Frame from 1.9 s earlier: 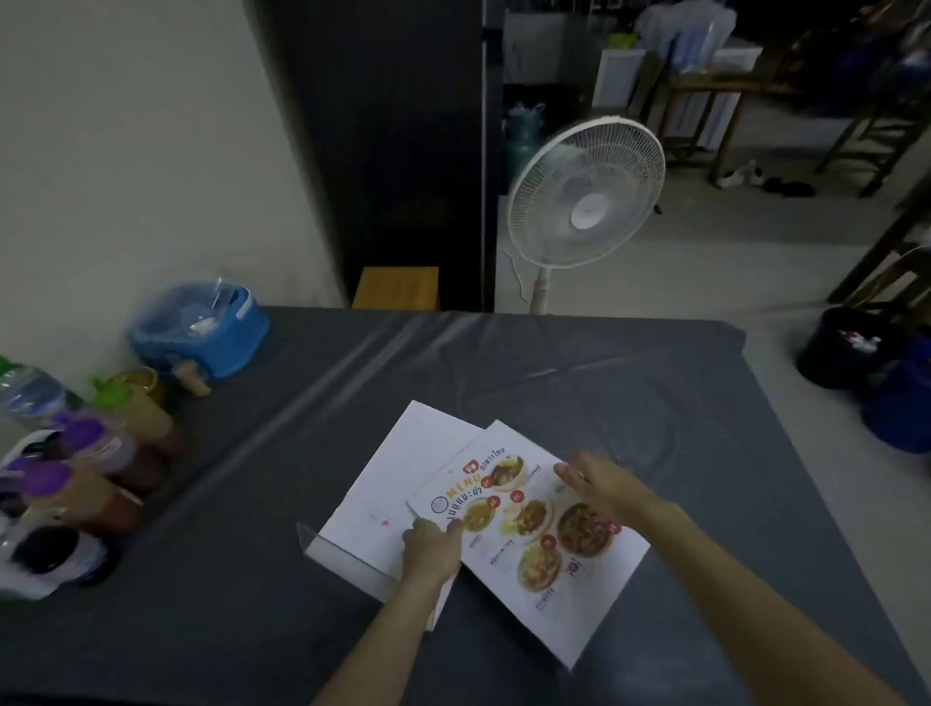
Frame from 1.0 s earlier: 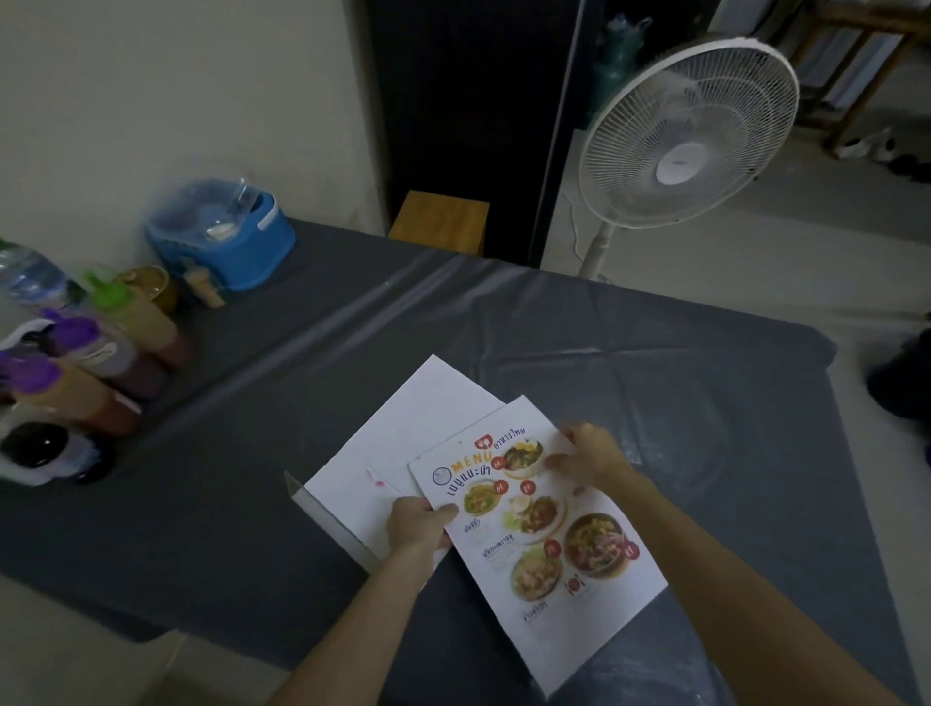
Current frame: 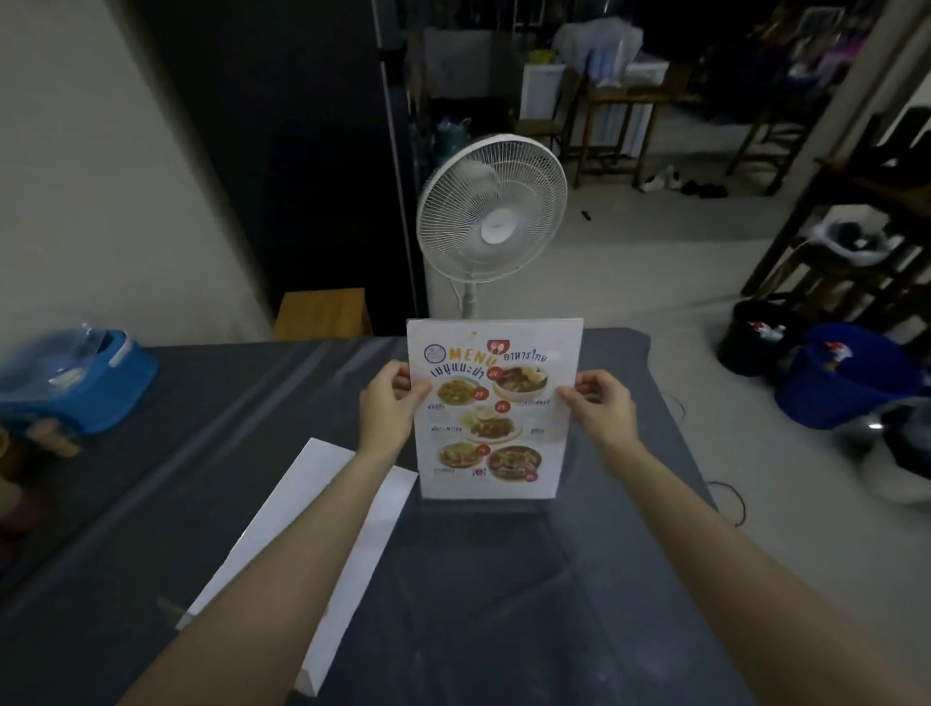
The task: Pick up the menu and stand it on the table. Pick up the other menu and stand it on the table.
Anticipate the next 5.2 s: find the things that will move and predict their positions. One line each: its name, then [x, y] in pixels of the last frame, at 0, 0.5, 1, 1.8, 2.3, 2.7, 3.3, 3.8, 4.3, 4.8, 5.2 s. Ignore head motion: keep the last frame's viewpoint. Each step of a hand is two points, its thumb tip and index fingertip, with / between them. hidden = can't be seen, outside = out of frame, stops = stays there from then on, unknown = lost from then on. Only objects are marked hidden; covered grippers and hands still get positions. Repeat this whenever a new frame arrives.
Thai food menu in acrylic stand: [492, 413] [490, 433] [491, 435] [512, 434] stops
Chinese food menu in acrylic stand: [291, 539] [291, 539] [291, 539] [323, 552] [325, 552] [328, 552] [320, 555] [265, 512] [259, 512] [265, 461] [291, 453]
left hand: [428, 382]/[420, 382] [424, 411]/[417, 409] [423, 413]/[416, 412] [271, 535]/[262, 514] [272, 534]/[260, 515] [276, 543]/[260, 512] [276, 541]/[255, 532] [266, 505]/[273, 494] [194, 486]/[215, 484] [181, 471]/[180, 456] [218, 455]/[220, 452]
right hand: [561, 389]/[571, 389] [556, 404]/[565, 402] [554, 409]/[563, 408] [378, 549]/[401, 544] [364, 548]/[375, 552] [382, 541]/[394, 543] [379, 532]/[381, 537] [324, 465]/[292, 487] [320, 489]/[314, 504] [339, 436]/[343, 436] [353, 429]/[356, 430]

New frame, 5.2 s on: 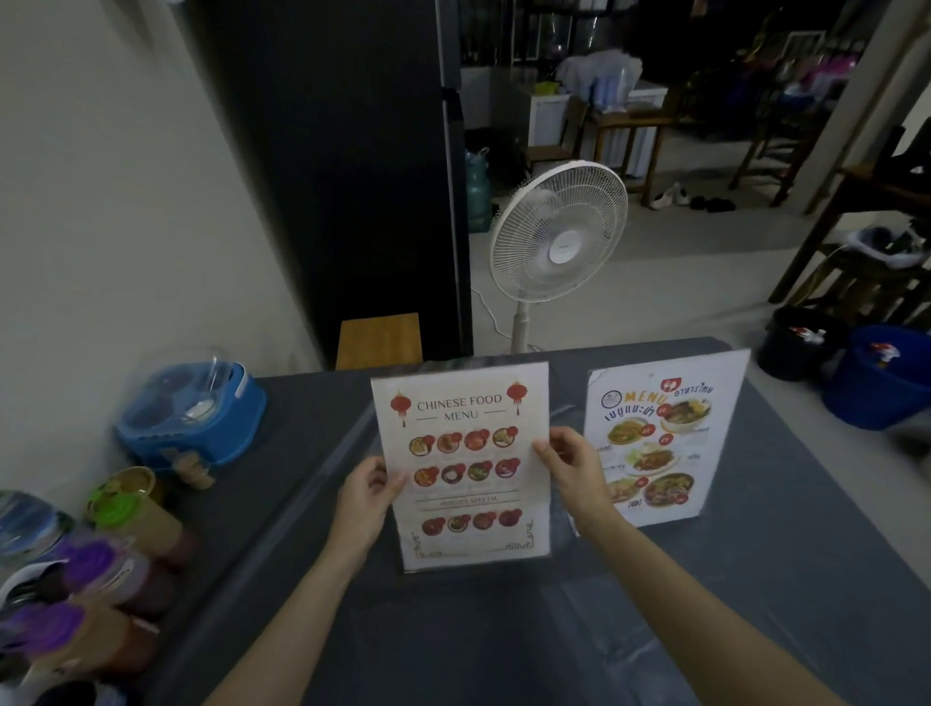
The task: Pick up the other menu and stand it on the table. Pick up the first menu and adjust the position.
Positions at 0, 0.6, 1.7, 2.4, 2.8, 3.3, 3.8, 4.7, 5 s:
Chinese food menu in acrylic stand: [467, 470] [470, 472] [338, 344] [302, 349] stops
left hand: [407, 475]/[405, 472] [401, 450]/[402, 443] [258, 322]/[257, 319] [235, 329]/[234, 329] [236, 330]/[237, 332] [240, 329]/[241, 330] [247, 370]/[248, 372] [511, 514]/[498, 501] [564, 510]/[548, 493]
right hand: [537, 443]/[534, 444] [544, 441]/[542, 435] [390, 303]/[392, 302] [340, 312]/[343, 312] [341, 312]/[344, 312] [344, 312]/[346, 313] [348, 364]/[353, 358] [581, 535]/[580, 507] [659, 535]/[664, 510]

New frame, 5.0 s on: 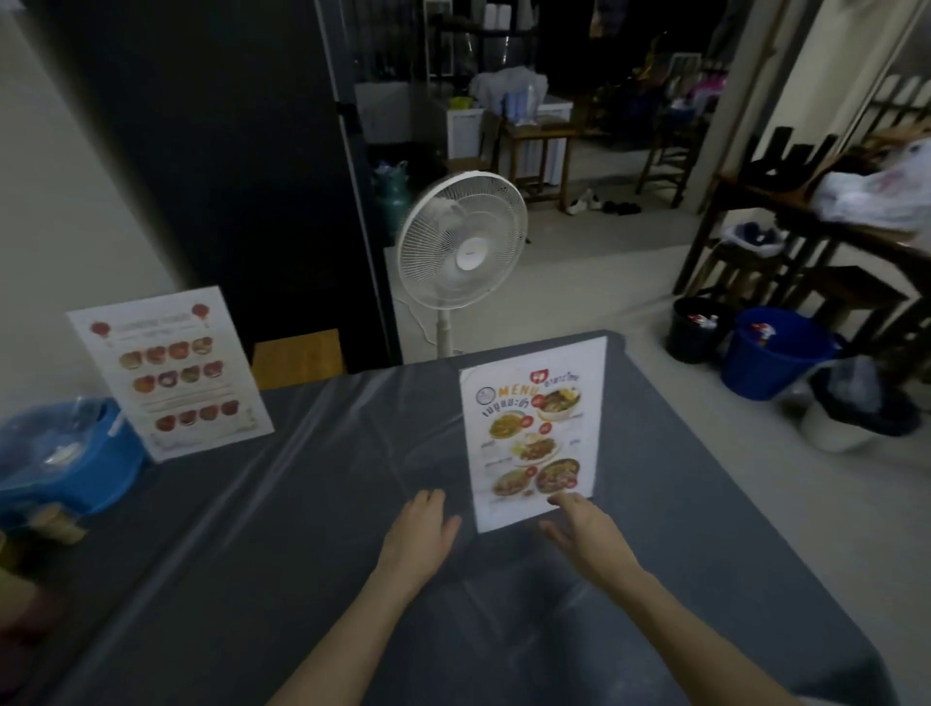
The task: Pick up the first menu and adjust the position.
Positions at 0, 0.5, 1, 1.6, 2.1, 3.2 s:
Thai food menu in acrylic stand: [534, 437] [526, 439] [526, 442] [540, 401] [572, 316] [575, 315]
left hand: [454, 509]/[442, 495] [489, 463]/[475, 454] [483, 440]/[485, 441] [493, 384]/[493, 386] [537, 292]/[536, 292] [549, 294]/[547, 294]
right hand: [541, 521]/[549, 496] [604, 435]/[614, 425] [597, 415]/[599, 415] [606, 369]/[611, 373] [630, 286]/[635, 287] [627, 288]/[627, 289]

